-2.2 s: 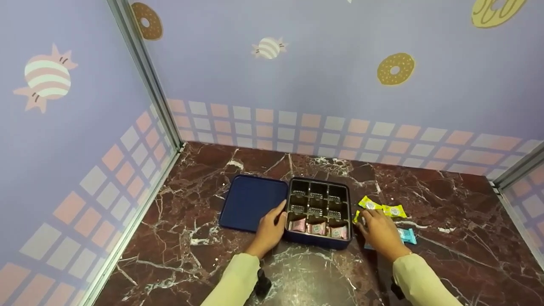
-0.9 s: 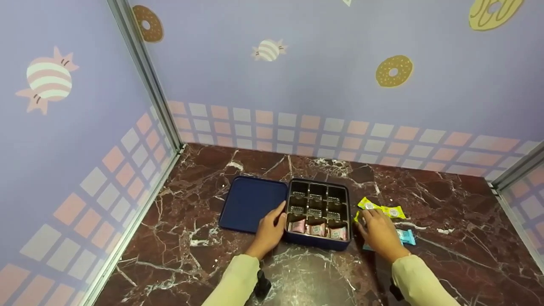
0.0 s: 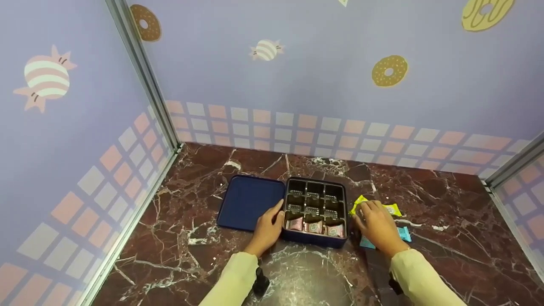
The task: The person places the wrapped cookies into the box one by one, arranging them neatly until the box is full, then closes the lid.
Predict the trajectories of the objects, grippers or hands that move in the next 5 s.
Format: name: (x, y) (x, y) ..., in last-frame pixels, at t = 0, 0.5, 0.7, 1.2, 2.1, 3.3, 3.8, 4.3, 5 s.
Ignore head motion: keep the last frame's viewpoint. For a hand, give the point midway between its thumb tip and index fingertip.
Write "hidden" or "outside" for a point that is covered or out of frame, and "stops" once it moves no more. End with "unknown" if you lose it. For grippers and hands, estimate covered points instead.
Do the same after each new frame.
yellow wrapped cookie: (354, 211) (352, 207) (350, 206) (342, 205) (333, 207) (331, 207) (329, 212) stops
right hand: (352, 210) (348, 208) (346, 208) (337, 206) (329, 206) stops

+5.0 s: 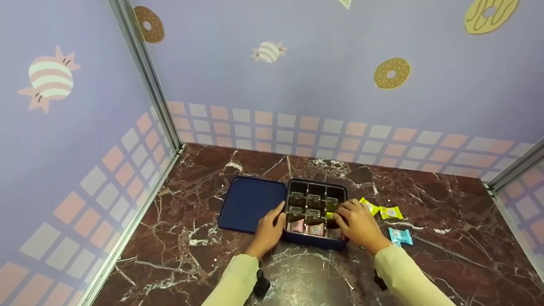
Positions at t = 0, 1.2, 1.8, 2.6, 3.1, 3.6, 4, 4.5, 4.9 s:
yellow wrapped cookie: (369, 206) (369, 206) (369, 206) (369, 206) (369, 206) (364, 204) (363, 205) (361, 206) (355, 212)
right hand: (331, 212) (342, 209) (347, 207) (351, 208) (354, 208) (356, 210) unknown

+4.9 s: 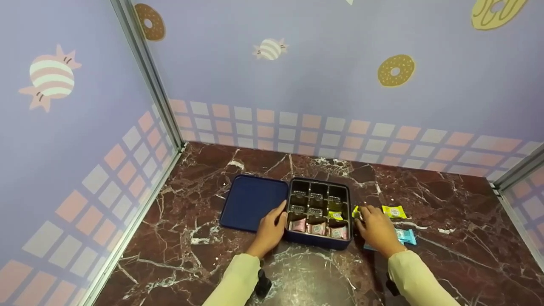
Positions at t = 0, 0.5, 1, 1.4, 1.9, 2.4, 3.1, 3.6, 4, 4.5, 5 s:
yellow wrapped cookie: (358, 212) (359, 213) (358, 214) (358, 213) (359, 213) (360, 211) (360, 208) (361, 206) (360, 204) (356, 202) (349, 204)

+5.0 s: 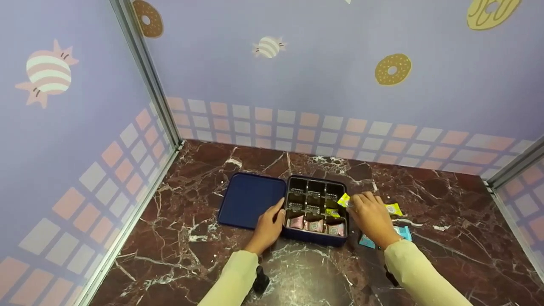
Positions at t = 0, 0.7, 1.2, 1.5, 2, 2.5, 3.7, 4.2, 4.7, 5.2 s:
yellow wrapped cookie: (346, 201) (339, 202) (335, 203) (332, 203) (328, 203) (322, 203) (314, 203) (312, 203) (311, 205) (309, 207)
right hand: (345, 202) (339, 203) (334, 204) (332, 203) (328, 204) (321, 202) (313, 202) (311, 203) stops

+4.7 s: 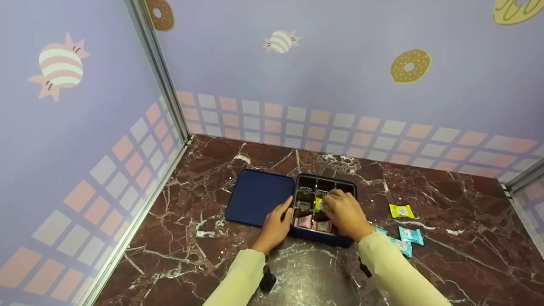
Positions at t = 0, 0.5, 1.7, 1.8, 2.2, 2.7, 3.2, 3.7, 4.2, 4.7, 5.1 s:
right hand: (318, 203) (317, 204) (324, 202) (324, 202) (328, 200) (336, 198) (343, 198) (351, 198) (362, 200) (375, 205) (381, 207)

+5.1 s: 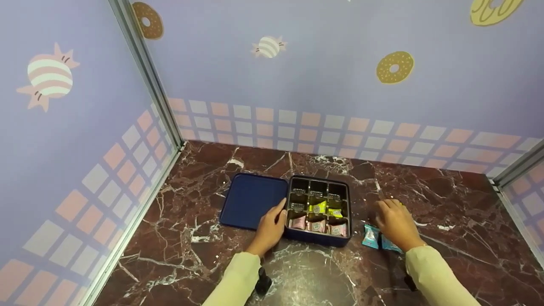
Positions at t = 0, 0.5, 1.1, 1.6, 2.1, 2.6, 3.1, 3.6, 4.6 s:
yellow wrapped cookie: (389, 209) (387, 208) (385, 210) (383, 212) (380, 212) (379, 212) (378, 210) (372, 207) (367, 200)
right hand: (373, 206) (385, 207) (383, 208) (379, 209) (379, 211) (379, 211) (378, 207) (372, 206) (366, 199)

